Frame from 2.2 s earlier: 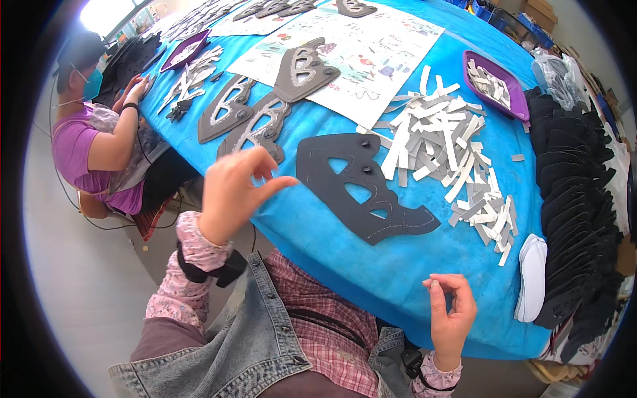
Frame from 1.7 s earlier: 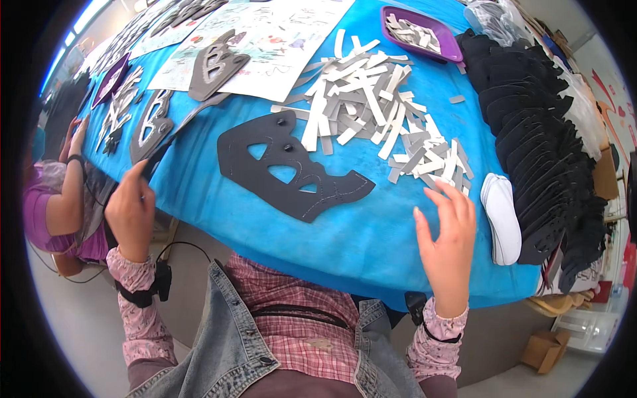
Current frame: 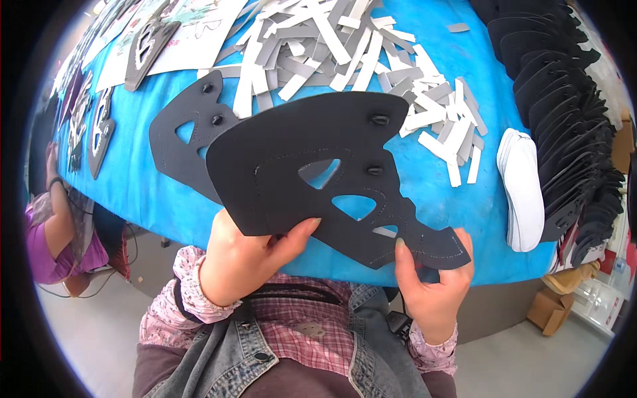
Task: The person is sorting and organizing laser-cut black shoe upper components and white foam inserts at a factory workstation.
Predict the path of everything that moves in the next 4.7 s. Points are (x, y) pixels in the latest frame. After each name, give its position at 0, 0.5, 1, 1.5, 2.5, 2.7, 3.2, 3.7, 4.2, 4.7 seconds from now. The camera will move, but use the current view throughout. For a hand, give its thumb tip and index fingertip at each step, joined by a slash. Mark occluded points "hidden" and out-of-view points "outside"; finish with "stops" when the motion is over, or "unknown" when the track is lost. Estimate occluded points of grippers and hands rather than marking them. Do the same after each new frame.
black shoe upper panel with cutouts: (328, 189) (329, 184) (330, 184) (349, 201) (186, 131) stops
black shoe upper panel with cutouts: (149, 45) (149, 45) (149, 45) (149, 45) (145, 36) (91, 39) (242, 73) (337, 169) (337, 221) (336, 189)
short grey-white strip: (384, 232) (381, 233) (379, 234) (410, 244) (250, 184) (250, 184) hidden hidden hidden hidden
short grey-white strip: hidden hidden hidden hidden hidden hidden (466, 161) (447, 208) (424, 252) (394, 235)
left hand: (306, 229)/(302, 214) (306, 227)/(302, 208) (310, 224)/(304, 204) (319, 255)/(312, 228) (129, 81)/(122, 62) (64, 116)/(72, 96) (178, 215)/(189, 141) (237, 239)/(193, 149) (307, 283)/(306, 253) (302, 233)/(295, 218)
right hand: (398, 246)/(410, 242) (395, 248)/(407, 243) (393, 247)/(407, 244) (416, 253)/(424, 247) (438, 185)/(446, 164) (438, 173)/(445, 152) (466, 171)/(474, 169) (439, 250)/(439, 229) (414, 276)/(431, 251) (408, 247)/(418, 251)

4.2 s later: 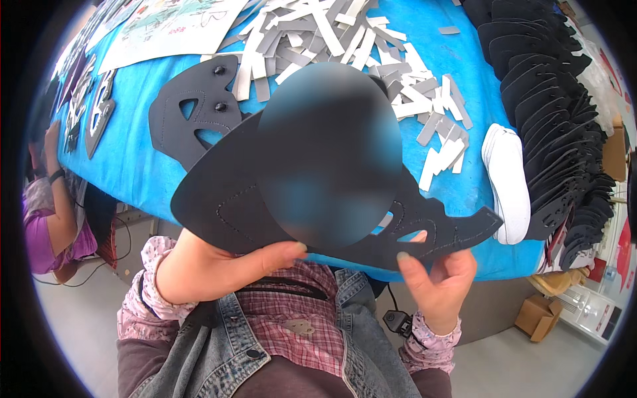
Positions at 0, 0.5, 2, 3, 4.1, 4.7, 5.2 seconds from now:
black shoe upper panel with cutouts: (323, 199) (324, 170) (321, 174) (478, 140) stops
grey-backed shoe upper panel with cutouts: (99, 114) (99, 114) (99, 114) (99, 114) (99, 114) (103, 106) (102, 99)
short grey-white strip: (409, 237) (380, 221) hidden hidden hidden hidden hidden
left hand: (292, 258)/(292, 230) (289, 211)/(284, 196) (277, 234)/(275, 212) (117, 127)/(116, 104) (115, 136)/(87, 125) (109, 134)/(94, 123) (101, 130)/(94, 126)
right hand: (399, 260)/(417, 236) (394, 234)/(404, 238) (394, 250)/(402, 231) (480, 212)/(486, 187) (484, 212)/(488, 184) (485, 211)/(491, 185) (483, 213)/(486, 187)

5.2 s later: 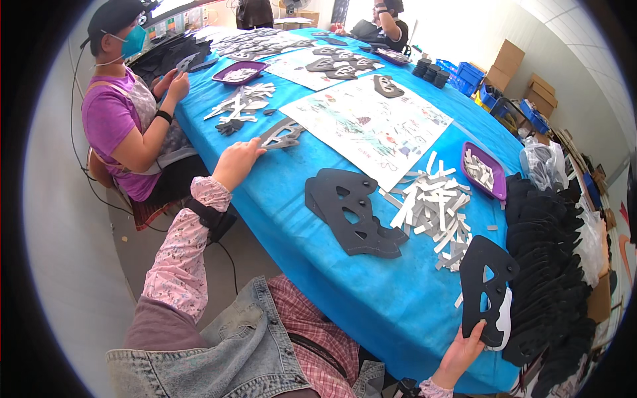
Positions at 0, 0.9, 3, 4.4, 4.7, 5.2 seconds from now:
black shoe upper panel with cutouts: (487, 289) (486, 289) (424, 305) (420, 311) stops
left hand: (263, 152)/(256, 141) (435, 223)/(440, 222) (403, 314)/(406, 302) (388, 319)/(382, 315) stops
right hand: (481, 327)/(485, 316) (482, 326)/(482, 316) (444, 338)/(447, 335) stops

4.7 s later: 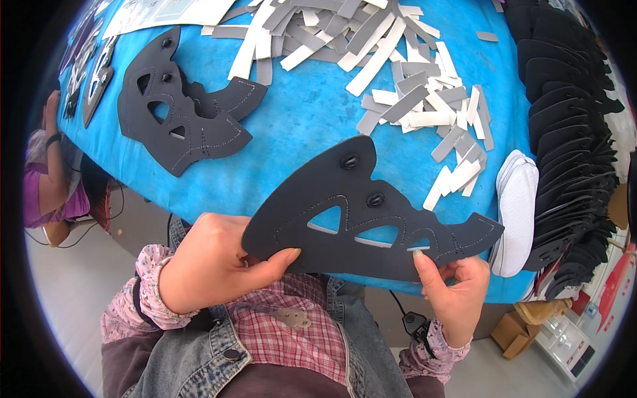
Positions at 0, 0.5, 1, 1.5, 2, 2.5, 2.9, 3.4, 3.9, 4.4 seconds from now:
black shoe upper panel with cutouts: (356, 219) (355, 218) (355, 216) (387, 230) (420, 224) (401, 237) (399, 249) (401, 225) (384, 231) (401, 228)
short grey-white strip: (418, 248) (417, 247) (415, 243) (464, 272) (491, 288) hidden hidden hidden hidden hidden
long grey-white strip: (366, 241) (364, 239) (363, 237) (408, 259) (442, 271) hidden hidden hidden hidden hidden
left hand: (289, 262)/(278, 253) (288, 261)/(277, 251) (289, 261)/(273, 251) (293, 266)/(293, 248) (262, 232)/(333, 239) (304, 255)/(325, 233) (318, 279)/(332, 247) (319, 249)/(337, 222) (342, 272)/(362, 244) (324, 252)/(330, 215)
right hand: (415, 259)/(421, 251) (414, 257)/(421, 250) (411, 252)/(421, 248) (421, 271)/(433, 262) (412, 278)/(410, 256) (399, 289)/(393, 267) (400, 282)/(387, 264) (404, 290)/(389, 260) (380, 293)/(389, 258) (405, 277)/(405, 259)

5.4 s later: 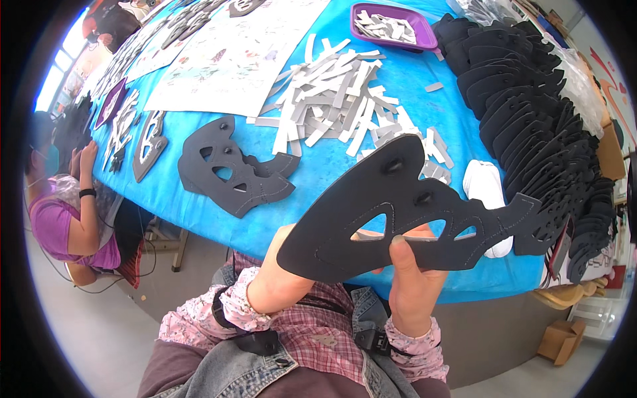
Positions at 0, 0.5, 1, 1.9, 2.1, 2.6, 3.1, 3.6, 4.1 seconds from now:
black shoe upper panel with cutouts: (391, 219) (390, 225) (391, 213) (387, 212) (388, 212) (390, 215) (366, 252) (357, 225) (358, 229)
short grey-white strip: hidden hidden hidden hidden hidden hidden (353, 283) (314, 239) hidden
long grey-white strip: (370, 236) (371, 238) (369, 233) (367, 233) (368, 233) (359, 231) (386, 254) (363, 242) (365, 242)
left hand: (337, 249)/(343, 236) (339, 253)/(348, 236) (335, 243)/(343, 230) (331, 243)/(335, 243) (328, 243)/(332, 244) (342, 246)/(350, 229) (277, 279)/(330, 215) (300, 238)/(280, 166) (325, 262)/(337, 217)
right hand: (392, 246)/(392, 244) (393, 249)/(393, 245) (397, 239)/(395, 237) (392, 235)/(393, 235) (391, 236)/(395, 236) (384, 245)/(388, 244) (376, 275)/(393, 257) (349, 274)/(353, 246) (482, 218)/(501, 196)

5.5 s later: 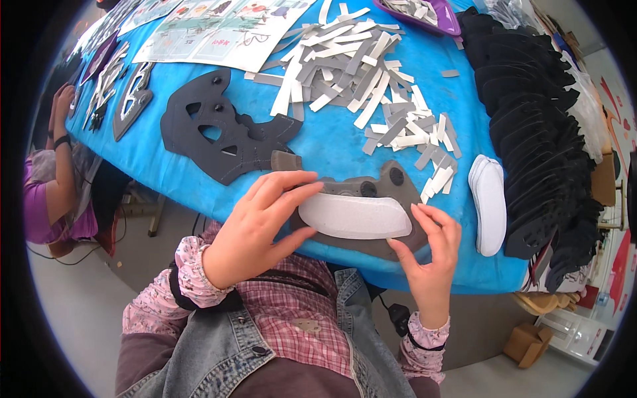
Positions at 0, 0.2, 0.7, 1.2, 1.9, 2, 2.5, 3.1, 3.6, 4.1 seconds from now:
black shoe upper panel with cutouts: (356, 211) (356, 211) (356, 211) (356, 211) (356, 211) (356, 211) (356, 211) (356, 211) (328, 229) hidden
white oval foam insert: (355, 217) (354, 215) (356, 212) (355, 213) (352, 213) (351, 212) (347, 214) (347, 214) (313, 229) hidden
left hand: (299, 224)/(319, 193) (311, 231)/(318, 187) (312, 227)/(318, 185) (312, 224)/(318, 187) (309, 225)/(327, 198) (310, 227)/(327, 197) (308, 287)/(321, 214) (263, 227)/(283, 186) (276, 229)/(292, 182) (236, 190)/(238, 132)
right hand: (396, 242)/(413, 215) (394, 244)/(410, 215) (398, 243)/(413, 216) (398, 243)/(410, 216) (379, 248)/(389, 218) (370, 253)/(379, 219) (338, 271)/(366, 219) (362, 281)/(369, 255) (346, 278)/(359, 246) (530, 244)/(543, 245)

